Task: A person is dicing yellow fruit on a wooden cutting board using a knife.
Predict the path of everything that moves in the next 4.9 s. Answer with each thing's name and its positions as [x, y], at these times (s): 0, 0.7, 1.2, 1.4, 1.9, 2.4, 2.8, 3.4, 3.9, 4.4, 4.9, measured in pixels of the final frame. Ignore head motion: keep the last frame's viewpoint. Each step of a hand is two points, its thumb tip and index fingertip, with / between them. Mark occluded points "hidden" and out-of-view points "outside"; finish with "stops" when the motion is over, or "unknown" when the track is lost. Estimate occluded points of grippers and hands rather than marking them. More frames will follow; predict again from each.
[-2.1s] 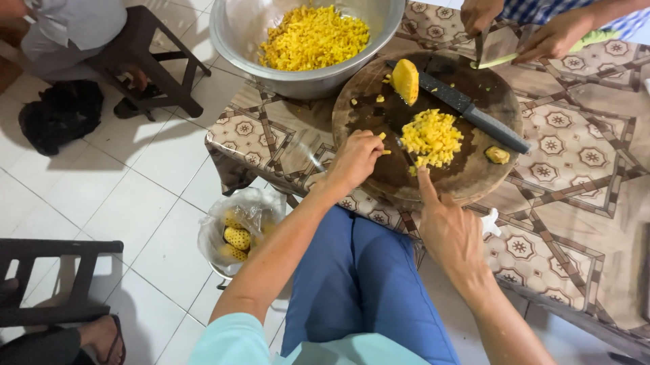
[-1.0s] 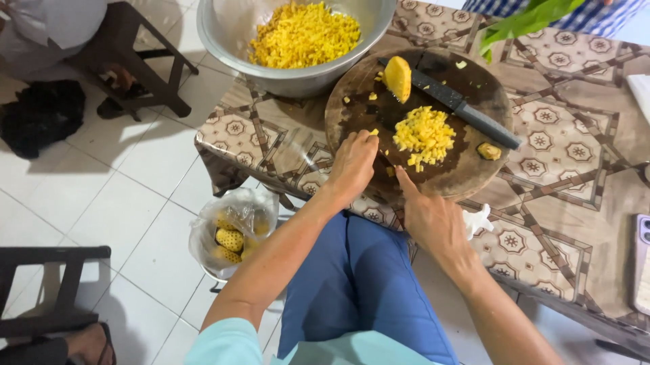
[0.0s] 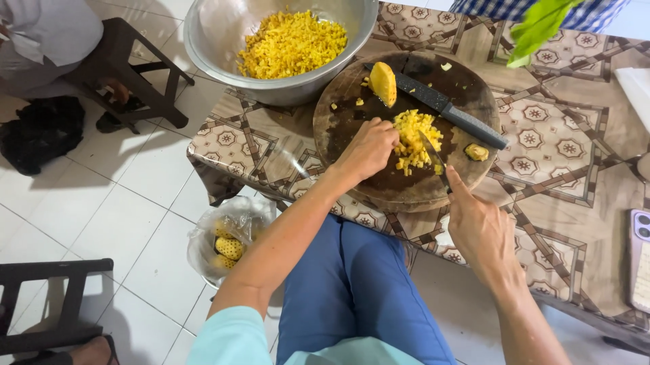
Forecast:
small black-handled knife: [437, 161] [416, 162] [369, 185] [384, 161] [371, 160] [372, 170] [375, 168] [390, 165] [435, 152] [440, 153] [439, 158]
left hand: [391, 146]/[391, 150] [389, 159]/[386, 150] [360, 136]/[360, 135] [358, 149]/[356, 150] [360, 159]/[362, 154] [355, 161]/[357, 158] [349, 162]/[352, 158] [362, 158]/[367, 149] [403, 154]/[407, 144] [393, 149]/[396, 139] [396, 139]/[397, 138]
right hand: [460, 198]/[453, 173] [441, 201]/[431, 174] [385, 212]/[375, 185] [408, 197]/[395, 167] [397, 199]/[381, 166] [399, 204]/[381, 170] [402, 203]/[387, 173] [413, 197]/[401, 170] [458, 190]/[445, 162] [469, 192]/[458, 164] [463, 195]/[453, 170]

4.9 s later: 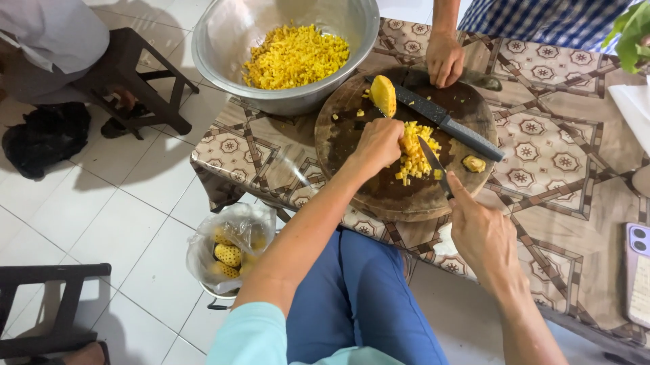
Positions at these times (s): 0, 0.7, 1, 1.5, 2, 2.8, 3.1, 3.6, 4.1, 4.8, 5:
small black-handled knife: [437, 167] [399, 188] [377, 173] [402, 167] [386, 170] [378, 170] [379, 171] [414, 155] [429, 163] [426, 166] [454, 162]
left hand: [395, 148]/[396, 147] [387, 136]/[384, 134] [388, 136]/[388, 129] [373, 143]/[377, 130] [370, 157]/[368, 157] [364, 166]/[366, 161] [358, 165]/[360, 166] [374, 154]/[378, 150] [394, 151]/[392, 150] [388, 158]/[387, 159] [385, 149]/[387, 149]
right hand: [460, 204]/[451, 179] [423, 225]/[406, 195] [397, 203]/[386, 182] [421, 204]/[412, 183] [411, 210]/[399, 180] [398, 208]/[385, 178] [405, 209]/[390, 178] [440, 195]/[430, 164] [452, 197]/[442, 176] [453, 204]/[443, 181] [473, 198]/[465, 175]

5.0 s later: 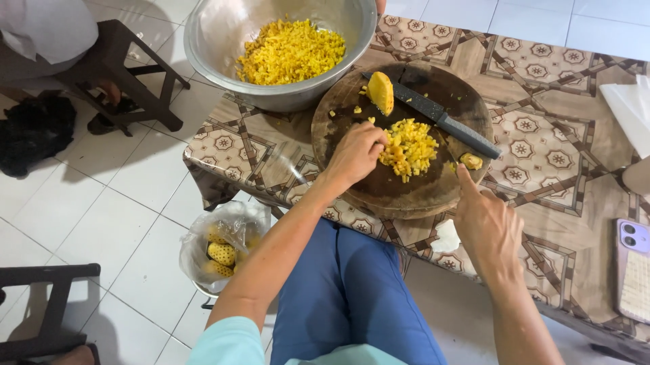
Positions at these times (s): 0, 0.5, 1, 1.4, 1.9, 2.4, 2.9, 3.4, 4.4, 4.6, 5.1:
small black-handled knife: [454, 162] [428, 152] [411, 146] [429, 170] [405, 173] [373, 105] [317, 40] [409, 133] [400, 163] [399, 161] [439, 177]
heap of diced pineapple: [409, 148] [409, 148] [395, 152] [409, 159] [403, 145] [378, 64] [274, 37] hidden hidden hidden hidden
small handful of diced pineapple: hidden hidden hidden hidden hidden [398, 161] [398, 161] [398, 161] [385, 162] [389, 161] [360, 159]
left hand: [383, 148]/[385, 149] [374, 130]/[363, 111] [387, 133]/[386, 118] [432, 151]/[408, 130] [416, 150]/[416, 132] [395, 67]/[394, 48] [285, 24]/[278, 6] [297, 40]/[304, 27] [422, 199]/[427, 153] [419, 197]/[420, 148] [368, 129]/[347, 114]
right hand: [473, 198]/[464, 174] [453, 182]/[437, 161] [442, 173]/[419, 153] [431, 206]/[431, 179] [398, 197]/[401, 170] [372, 121]/[369, 93] [318, 43]/[323, 25] [424, 160]/[420, 139] [427, 177]/[433, 135] [429, 177]/[435, 135] [455, 228]/[451, 189]

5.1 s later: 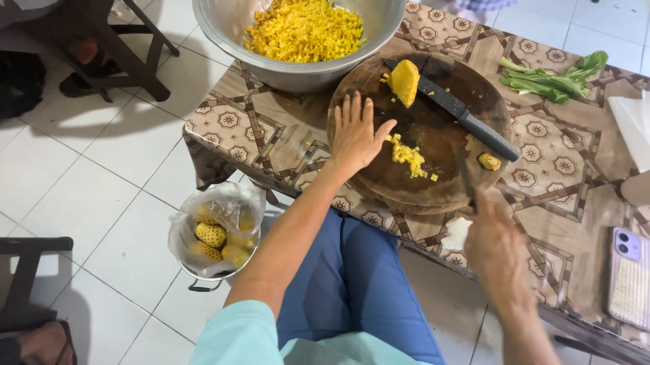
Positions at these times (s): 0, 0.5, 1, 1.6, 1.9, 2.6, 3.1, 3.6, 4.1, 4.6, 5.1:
small black-handled knife: [465, 177] [406, 143] [398, 105] [408, 104] [410, 109] [408, 132] [435, 177] [393, 195] [404, 165] [404, 18] [369, 154]
small handful of diced pineapple: [408, 157] [408, 157] [408, 157] [408, 157] [408, 157] [408, 157] [408, 157] [407, 135] [407, 117] [302, 18] hidden
left hand: [394, 121]/[368, 103] [371, 112]/[370, 97] [369, 124]/[372, 100] [374, 100]/[380, 75] [383, 84]/[394, 59] [380, 133]/[392, 113] [391, 132]/[392, 113] [407, 157]/[408, 135] [415, 118]/[420, 101] [318, 32]/[319, 13] [403, 93]/[419, 75]
right hand: [478, 230]/[476, 190] [421, 177]/[416, 152] [419, 136]/[411, 121] [434, 148]/[427, 123] [429, 150]/[423, 123] [436, 157]/[422, 138] [451, 215]/[447, 189] [394, 210]/[393, 185] [395, 182]/[393, 160] [409, 40]/[408, 8] [380, 183]/[381, 156]

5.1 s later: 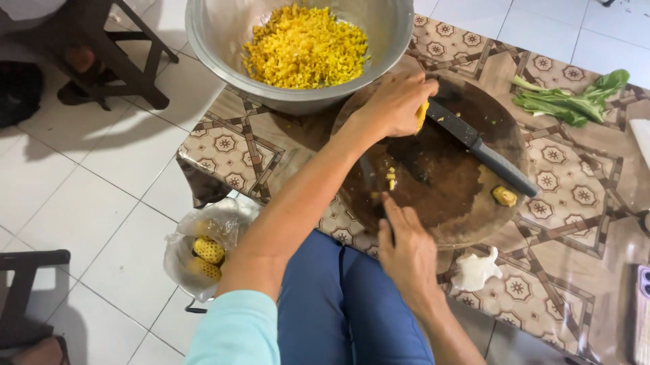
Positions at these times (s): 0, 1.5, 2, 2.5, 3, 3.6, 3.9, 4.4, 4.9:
small black-handled knife: [374, 191] [422, 171] [413, 167] [410, 169] [409, 188] [424, 203] [419, 192] [417, 187] [412, 190]
peeled pineapple wedge: [420, 112] [408, 163] [410, 166] [410, 171] [412, 161] [413, 163] [410, 164] [412, 164] [416, 158]
left hand: [411, 120]/[429, 102] [394, 194]/[407, 146] [398, 189]/[406, 147] [403, 171]/[409, 150] [399, 163]/[405, 147] [403, 199]/[400, 156] [400, 199]/[398, 162] [399, 188]/[403, 161] [405, 187]/[403, 161]
right hand: [386, 222]/[387, 193] [435, 217]/[427, 179] [425, 218]/[421, 176] [417, 210]/[413, 173] [423, 233]/[419, 189] [429, 239]/[423, 208] [438, 232]/[429, 202] [429, 229]/[422, 196] [426, 234]/[415, 193]

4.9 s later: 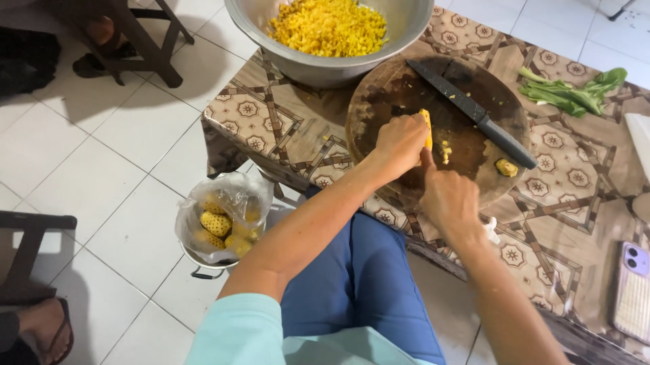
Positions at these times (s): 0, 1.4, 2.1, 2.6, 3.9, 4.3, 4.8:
left hand: [415, 155]/[414, 130] [409, 155]/[409, 127] [411, 162]/[409, 127] [418, 164]/[414, 134] [403, 140]/[407, 126] stops
right hand: [434, 190]/[425, 155] [440, 191]/[431, 163] [439, 181]/[431, 152] [430, 185]/[421, 154] [445, 181]/[437, 152] [447, 176]/[437, 153] [442, 169]/[431, 152]

